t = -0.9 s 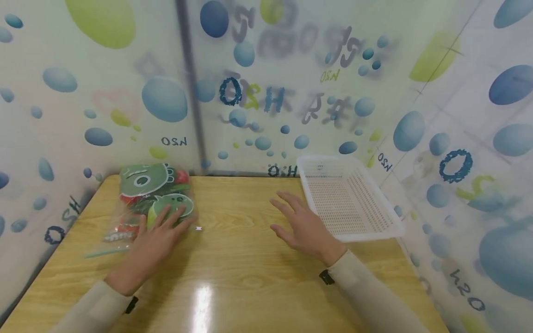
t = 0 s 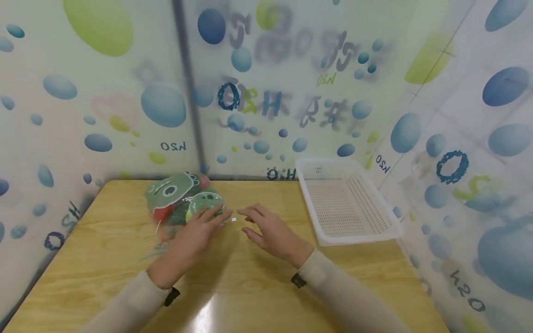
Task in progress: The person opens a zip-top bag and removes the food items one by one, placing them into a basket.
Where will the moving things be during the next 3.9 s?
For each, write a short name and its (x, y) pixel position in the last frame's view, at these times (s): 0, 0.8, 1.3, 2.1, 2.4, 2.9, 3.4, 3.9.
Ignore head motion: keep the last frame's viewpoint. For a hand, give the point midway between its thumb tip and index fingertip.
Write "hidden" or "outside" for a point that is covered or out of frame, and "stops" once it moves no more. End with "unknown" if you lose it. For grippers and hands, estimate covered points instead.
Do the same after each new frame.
clear zip-top bag with green cartoon print: (183, 209) (219, 207) (220, 203) (219, 205) (220, 205) (222, 204) (224, 204) (227, 204)
light green pear: (192, 215) (226, 213) hidden hidden hidden hidden (232, 227) (238, 218)
orange persimmon: (167, 234) hidden hidden hidden hidden hidden (217, 238) (216, 232)
round pink fruit: (203, 181) (237, 183) (243, 185) (244, 188) (244, 188) (243, 187) (242, 184) (242, 180)
left hand: (222, 219) (253, 220) (252, 220) (245, 222) (240, 224) (228, 227) (214, 230) (195, 232)
right hand: (235, 221) (257, 222) (254, 220) (248, 223) (247, 223) (250, 219) (257, 214) (267, 207)

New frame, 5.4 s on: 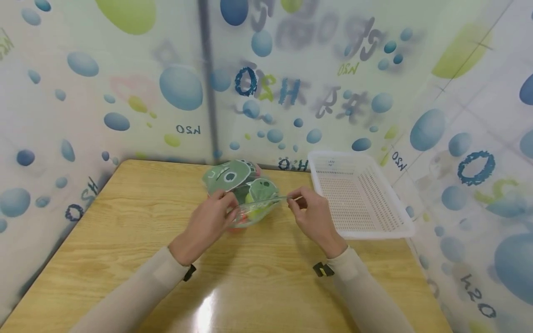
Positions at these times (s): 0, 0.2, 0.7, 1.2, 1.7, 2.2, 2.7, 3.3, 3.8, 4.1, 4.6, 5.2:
clear zip-top bag with green cartoon print: (242, 192) (243, 194) (244, 194) (246, 196) (248, 197) (245, 197) (238, 201) (235, 201) (237, 205) stops
light green pear: (255, 206) (256, 208) (257, 208) (257, 212) (259, 212) (257, 213) (254, 217) (256, 217) (273, 202) (300, 184) (352, 177) (356, 211)
left hand: (233, 211) (230, 205) (234, 199) (239, 198) (247, 194) (237, 199) (229, 208) (237, 200) (236, 201) (235, 203) stops
right hand: (283, 200) (281, 200) (244, 230) (253, 247) (254, 220) (255, 211) (250, 216) (249, 219) (265, 204) (293, 185) (347, 176) (348, 206)

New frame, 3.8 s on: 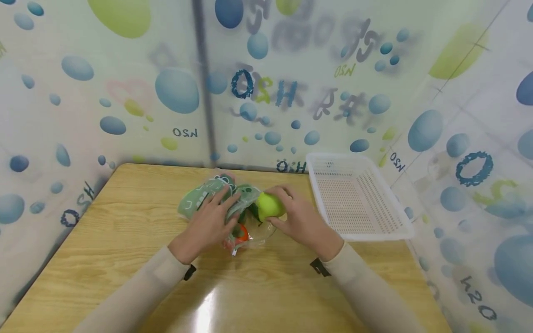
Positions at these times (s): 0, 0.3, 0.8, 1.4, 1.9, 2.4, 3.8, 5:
light green pear: (269, 205) (296, 187) (349, 179) (354, 213) (349, 214) stops
left hand: (233, 204) (233, 206) (232, 207) (231, 209) (231, 211) (231, 214) (226, 214) (227, 206)
right hand: (263, 207) (290, 187) (345, 177) (346, 208) (341, 196) (301, 201) (226, 230) (235, 236)

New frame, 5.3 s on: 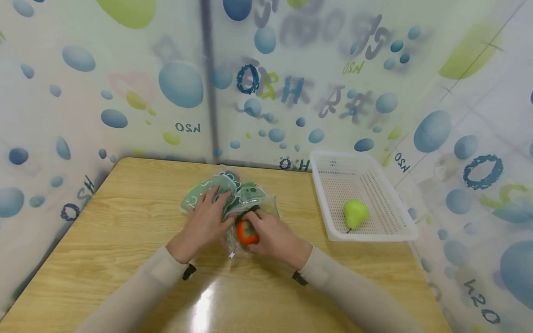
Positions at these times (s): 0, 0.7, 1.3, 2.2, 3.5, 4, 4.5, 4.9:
orange persimmon: (247, 231) (260, 223) (283, 210) (337, 190) (336, 209) stops
left hand: (228, 202) (230, 202) (230, 204) (230, 207) (234, 202) (240, 199) (237, 199) (235, 207)
right hand: (240, 233) (252, 226) (275, 211) (330, 193) (325, 197) (302, 194) (258, 228) (250, 223)

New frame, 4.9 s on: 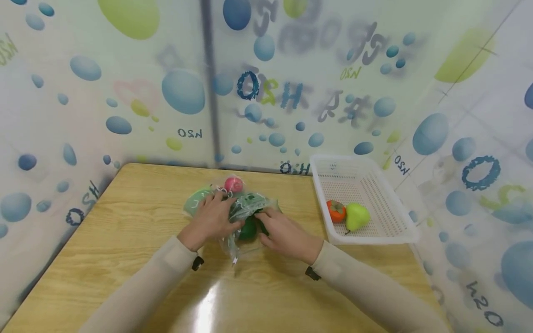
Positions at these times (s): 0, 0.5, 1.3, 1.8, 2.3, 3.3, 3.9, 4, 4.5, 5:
dark green avocado: (247, 229) (243, 230) (245, 232) (261, 226) (287, 216) (331, 181) (339, 180) stops
right hand: (251, 226) (236, 231) (241, 235) (256, 230) (282, 220) (330, 188) (325, 188) (326, 186) (311, 183) (264, 211)

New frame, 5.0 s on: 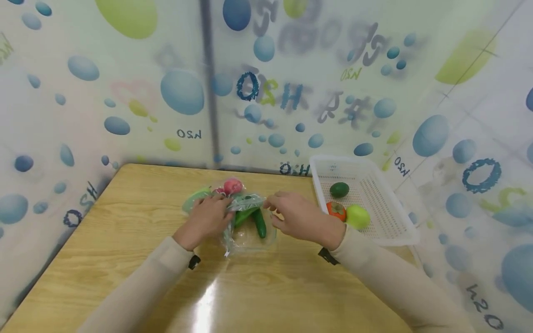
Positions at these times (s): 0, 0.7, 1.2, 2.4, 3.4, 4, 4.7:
green chili pepper: (243, 216) (239, 221) (240, 224) (246, 229) (246, 220) (254, 209) (279, 196)
right hand: (264, 213) (237, 223) (237, 223) (243, 223) (241, 220) (247, 210) (271, 195)

